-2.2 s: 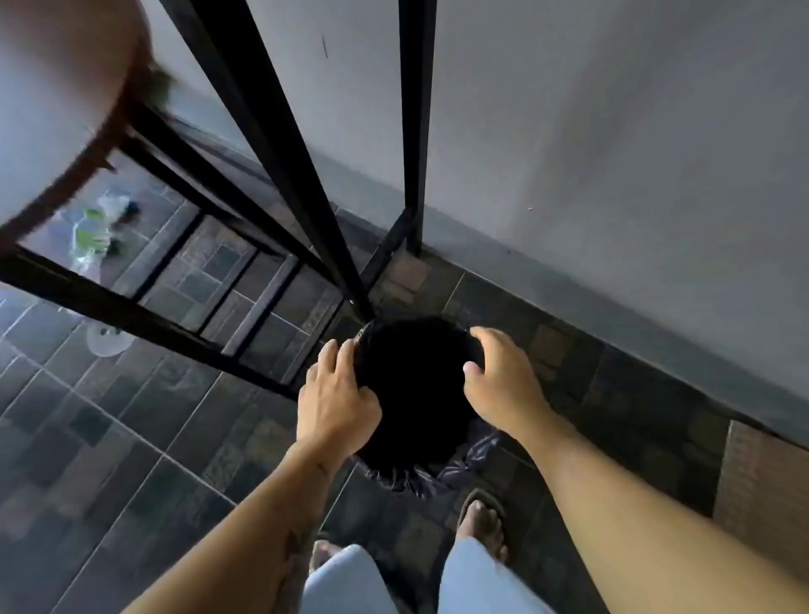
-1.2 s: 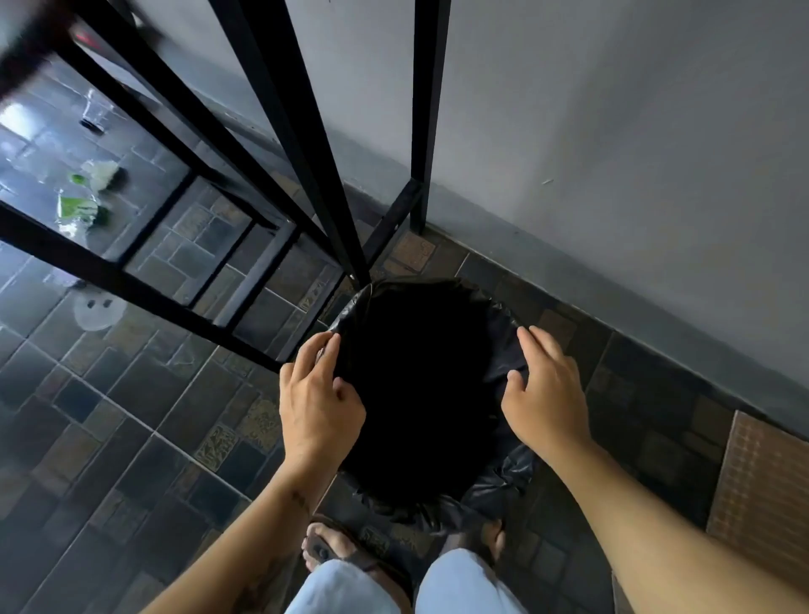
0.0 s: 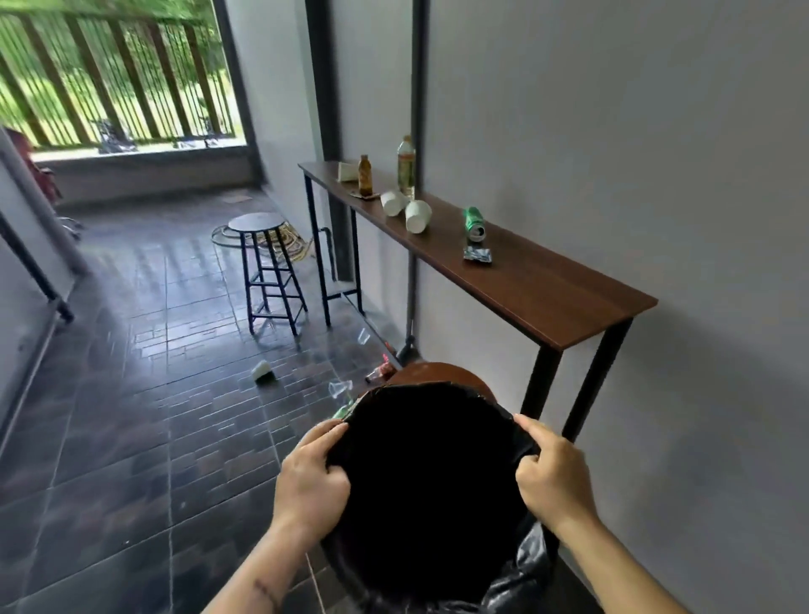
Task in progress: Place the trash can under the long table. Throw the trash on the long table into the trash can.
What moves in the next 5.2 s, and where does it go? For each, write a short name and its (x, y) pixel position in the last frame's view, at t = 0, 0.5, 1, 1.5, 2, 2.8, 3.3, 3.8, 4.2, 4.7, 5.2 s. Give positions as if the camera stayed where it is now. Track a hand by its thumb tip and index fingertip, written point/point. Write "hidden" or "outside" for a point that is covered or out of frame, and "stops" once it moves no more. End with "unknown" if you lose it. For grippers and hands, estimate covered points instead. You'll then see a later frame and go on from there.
trash can with black liner: (434, 500) (259, 398) (262, 313) (270, 267) (271, 260) (319, 258) (350, 258) (351, 263) (363, 267) stops
white paper cup: (418, 216) (418, 216) (418, 216) (418, 216) (418, 216) (418, 216) (420, 210) (345, 252) (354, 260) stops
silver and blue wrapper: (478, 254) (478, 254) (478, 254) (478, 254) (478, 254) (478, 254) (478, 254) (478, 254) (478, 254) (478, 254) (391, 238)
left hand: (328, 474)/(349, 425) (170, 373)/(197, 342) (204, 295)/(217, 275) (230, 249)/(240, 238) (250, 239)/(266, 232) (300, 235)/(317, 227) (322, 236)/(339, 227) (332, 237)/(351, 232) (341, 240)/(360, 233) stops
right hand: (536, 466)/(514, 415) (337, 365)/(333, 337) (318, 296)/(315, 279) (315, 253)/(316, 241) (309, 259)/(318, 249) (375, 228)/(386, 216) (414, 226)/(425, 209) (354, 251)/(362, 235) (442, 241)/(459, 228) (462, 254)/(481, 253) (374, 234)/(385, 233)

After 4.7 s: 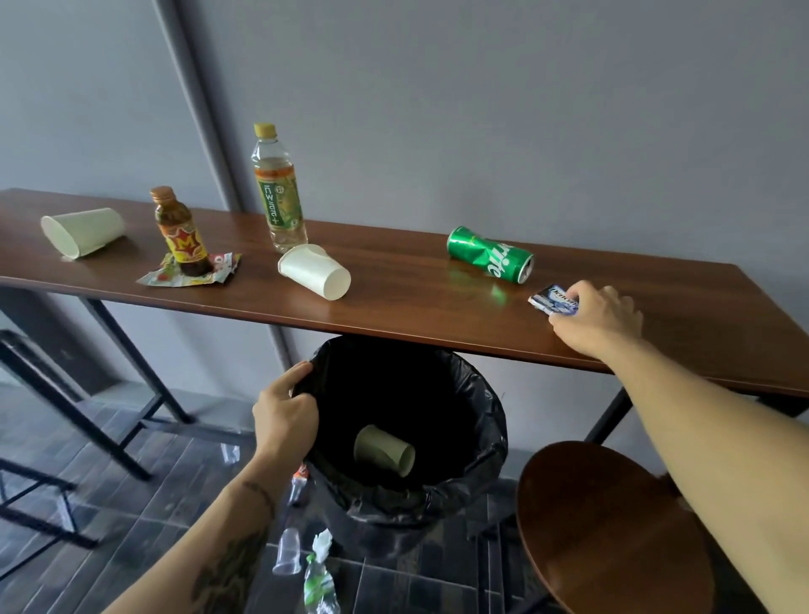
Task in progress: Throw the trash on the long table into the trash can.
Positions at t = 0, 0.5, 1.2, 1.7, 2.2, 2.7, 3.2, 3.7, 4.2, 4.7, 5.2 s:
trash can with black liner: (404, 437) (398, 441) (403, 428) (404, 419) (373, 429) (300, 437) (265, 427) (286, 414) (266, 406) (180, 400) (142, 398)
white paper cup: (315, 272) (315, 272) (315, 272) (315, 272) (315, 272) (315, 272) (332, 272) (299, 292) (262, 417) stops
silver and blue wrapper: (554, 301) (426, 353) (364, 446) (364, 446) hidden hidden hidden hidden hidden hidden hidden
green Sprite can: (489, 254) (489, 254) (467, 244) (478, 255) (338, 380) (221, 464) stops
left hand: (300, 411)/(314, 364) (296, 414)/(310, 367) (302, 407)/(309, 362) (306, 405)/(310, 357) (274, 409)/(285, 361) (193, 436)/(205, 380) (152, 419)/(170, 365) (174, 423)/(179, 371) (149, 425)/(144, 373) (65, 410)/(74, 360) (35, 396)/(52, 351)
right hand: (554, 316)/(570, 300) (436, 377)/(448, 361) (472, 280)/(470, 243) (499, 283)/(485, 240) (369, 397)/(344, 347) (313, 391)/(293, 346) (309, 300)/(301, 254) (290, 309)/(276, 267) (245, 394)/(222, 364) (192, 273)/(209, 233) (162, 253)/(205, 240)

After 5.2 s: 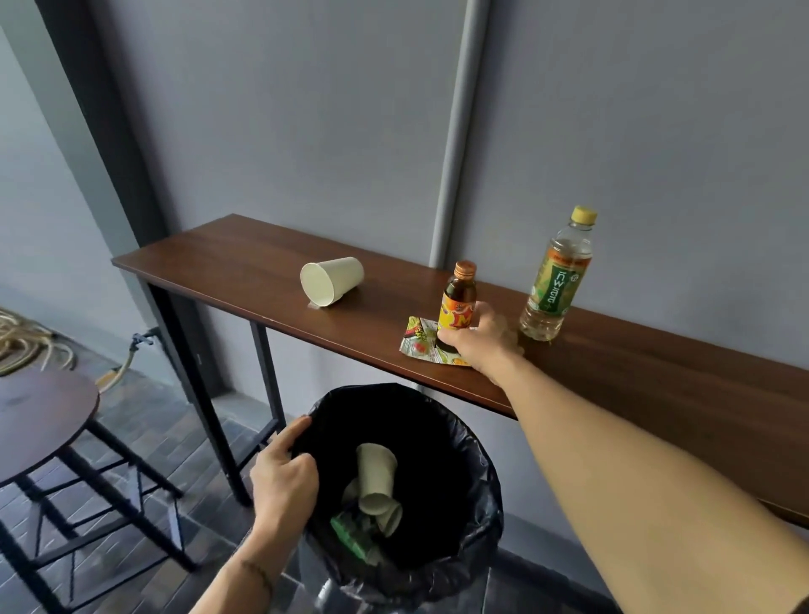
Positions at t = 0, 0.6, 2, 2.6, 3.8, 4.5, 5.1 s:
trash can with black liner: (402, 494) (400, 484) (420, 499) (458, 497) (350, 474) (286, 437) (295, 443)
white paper cup: (331, 280) (331, 280) (331, 280) (331, 280) (331, 280) (331, 287) (287, 356)
small brown energy drink bottle: (456, 305) (462, 319) (324, 483) stops
yellow-capped tea bottle: (557, 277) (557, 277) (557, 277) (543, 273) (298, 501) stops
left hand: (303, 470)/(313, 414) (307, 459)/(321, 406) (326, 478)/(334, 419) (366, 493)/(360, 428) (259, 480)/(245, 424) (206, 440)/(204, 391) (222, 431)/(224, 384)
right hand: (437, 328)/(461, 313) (451, 344)/(462, 335) (502, 367)/(503, 335) (539, 292)/(571, 265) (330, 425)/(327, 392) (345, 300)/(316, 264) (263, 367)/(277, 325)

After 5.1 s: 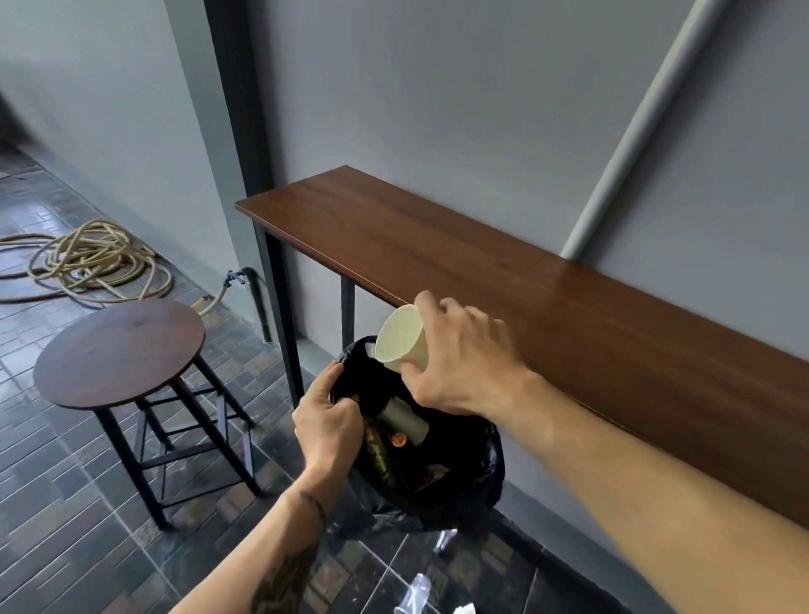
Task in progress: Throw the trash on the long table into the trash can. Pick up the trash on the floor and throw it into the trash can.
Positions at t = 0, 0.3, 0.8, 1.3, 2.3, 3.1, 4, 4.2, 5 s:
trash can with black liner: (417, 443) (412, 455) (431, 461) (432, 527) outside (343, 588) (331, 544) stops
white paper cup: (404, 338) (400, 449) outside stops
clear plastic cup: (413, 595) (413, 595) (413, 595) (413, 595) (413, 595) (413, 595) (413, 595) (413, 595) (397, 605)
left hand: (346, 416)/(345, 361) (347, 434)/(349, 376) (348, 451)/(351, 385) (331, 553)/(325, 469) outside outside/(287, 580) (268, 577)/(263, 560) outside/(262, 601) outside
right hand: (406, 361)/(424, 314) (421, 463)/(414, 404) (488, 457)/(488, 407) (509, 474)/(514, 437) outside (389, 577)/(389, 542) (379, 530)/(379, 506) (406, 566)/(405, 540) outside/(398, 598)

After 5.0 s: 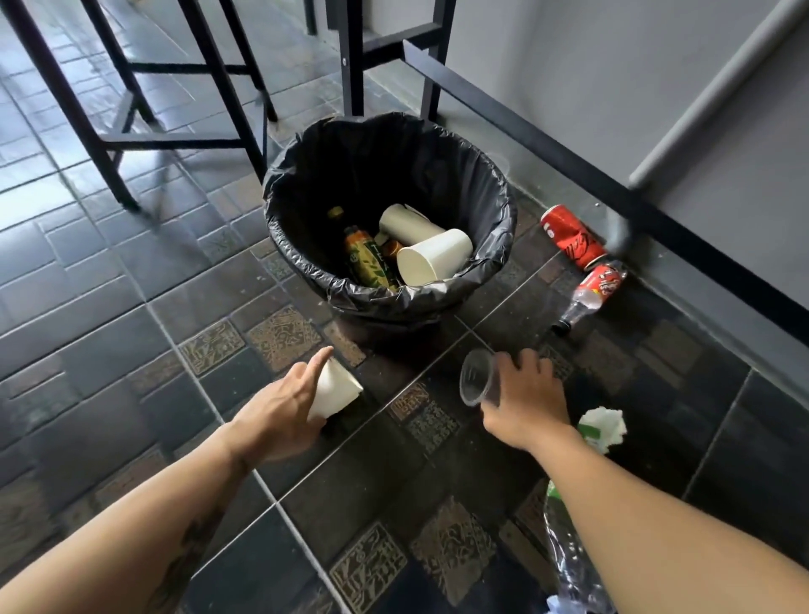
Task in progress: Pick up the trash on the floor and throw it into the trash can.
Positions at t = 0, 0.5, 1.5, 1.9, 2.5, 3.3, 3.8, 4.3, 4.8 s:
white paper cup: (332, 389) (164, 218) (382, 222) stops
clear plastic cup: (483, 379) (552, 134) (418, 243) stops
clear water bottle with green label: (571, 532) (571, 532) (571, 532) (598, 532) (560, 489) (515, 450) (503, 454) (503, 453) (571, 328)
crumpled white tissue: (603, 428) (603, 428) (603, 428) (603, 428) (597, 428) (582, 509) (564, 535) hidden hidden
crumpled bluish-white paper: (565, 605) (565, 605) (565, 605) (565, 605) (565, 605) (565, 605) outside (565, 585) (642, 408)
left hand: (325, 414)/(328, 339) (205, 248)/(106, 183) (544, 252)/(587, 228) (607, 477)/(598, 435) (585, 496)/(544, 414) (496, 500)/(528, 438) (483, 510)/(518, 448) (500, 505)/(516, 444) (576, 399)/(574, 332)
right hand: (484, 399)/(496, 359) (524, 150)/(573, 118) (613, 332)/(624, 276) (634, 473)/(639, 429) (626, 463)/(600, 426) (611, 527)/(602, 510) outside/(555, 539) (584, 601)/(570, 554) (643, 404)/(649, 393)

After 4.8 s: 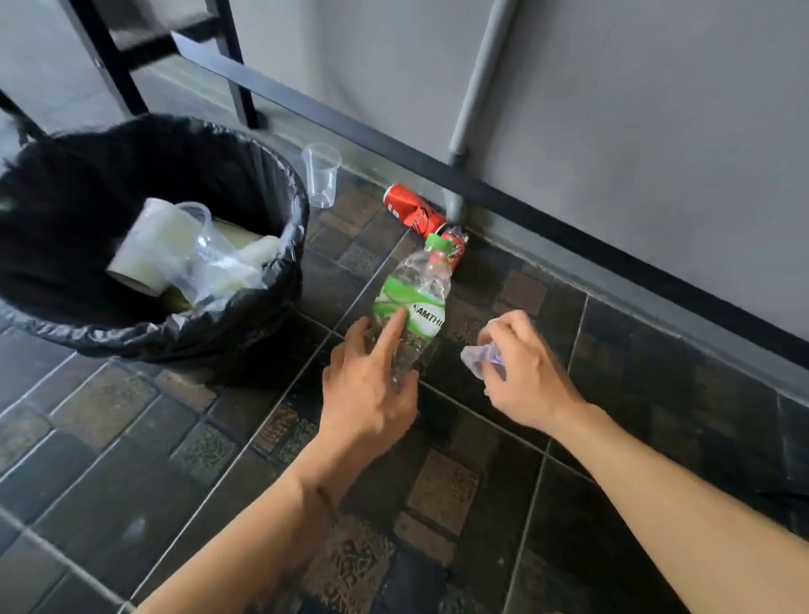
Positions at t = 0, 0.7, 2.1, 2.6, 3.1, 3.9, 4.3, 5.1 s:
clear water bottle with green label: (411, 304) (82, 123) (6, 232) stops
crumpled bluish-white paper: (483, 362) (244, 178) (151, 246) stops
dented red soda can: (413, 211) (413, 211) (413, 211) (413, 211) (413, 211) (425, 226) (390, 243) (357, 211)
small clear bottle with red label: (454, 247) (454, 247) (454, 247) (454, 247) (454, 247) (444, 250) (445, 250) (414, 260)
left hand: (412, 376)/(400, 309) (114, 184)/(41, 100) (96, 209)/(135, 187) (339, 209)/(359, 204) (383, 227)/(384, 201) (391, 231)/(419, 207) (387, 265)/(407, 233) (352, 225)/(344, 210)
right hand: (480, 359)/(482, 347) (236, 168)/(231, 143) (232, 237)/(210, 166) (457, 283)/(447, 247) (475, 268)/(484, 238) (420, 274)/(455, 241) (421, 282)/(446, 239) (405, 305)/(399, 261)

